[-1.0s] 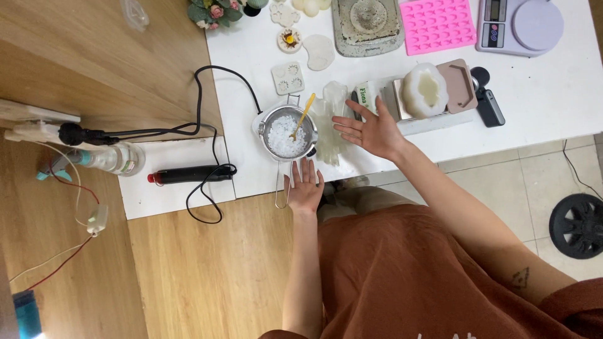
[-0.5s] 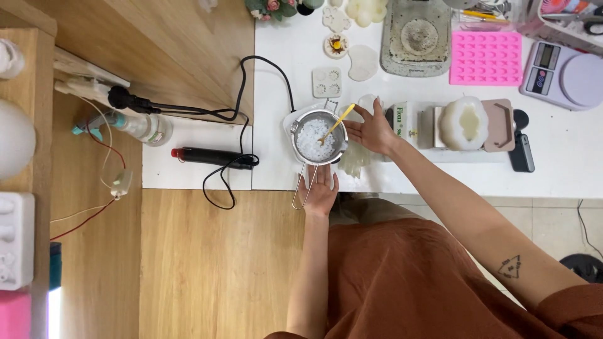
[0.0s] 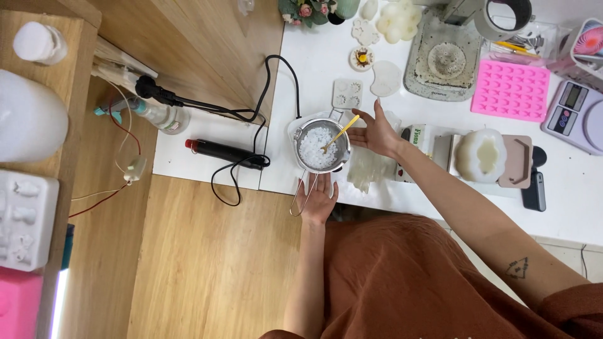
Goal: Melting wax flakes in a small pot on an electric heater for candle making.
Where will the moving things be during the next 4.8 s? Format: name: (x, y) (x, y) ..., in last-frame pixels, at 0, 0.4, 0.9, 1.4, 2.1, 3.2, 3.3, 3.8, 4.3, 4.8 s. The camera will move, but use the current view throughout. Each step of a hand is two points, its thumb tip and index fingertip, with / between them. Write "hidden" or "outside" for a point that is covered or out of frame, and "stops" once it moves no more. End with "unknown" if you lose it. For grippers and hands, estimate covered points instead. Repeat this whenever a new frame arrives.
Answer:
small steel melting pot with wire handle: (321, 145) (307, 145) (300, 141) (297, 127) (323, 120) stops
white electric heater: (318, 154) (304, 154) (315, 141) stops
left hand: (300, 180)/(312, 169) (288, 181)/(301, 168) (264, 187)/(291, 184) (275, 172)/(291, 173) (258, 161)/(271, 159) (361, 145)/(380, 132) (364, 147)/(381, 134) (347, 147)/(365, 136) (344, 143)/(362, 133) (339, 140)/(357, 131)
right hand: (377, 99)/(351, 110) (357, 96)/(333, 111) (361, 99)/(339, 107) (344, 93)/(333, 92) (408, 108)/(400, 105) (568, 189)/(526, 162) (572, 193)/(529, 166) (561, 190)/(524, 165) (542, 187)/(511, 166) (529, 182)/(501, 164)

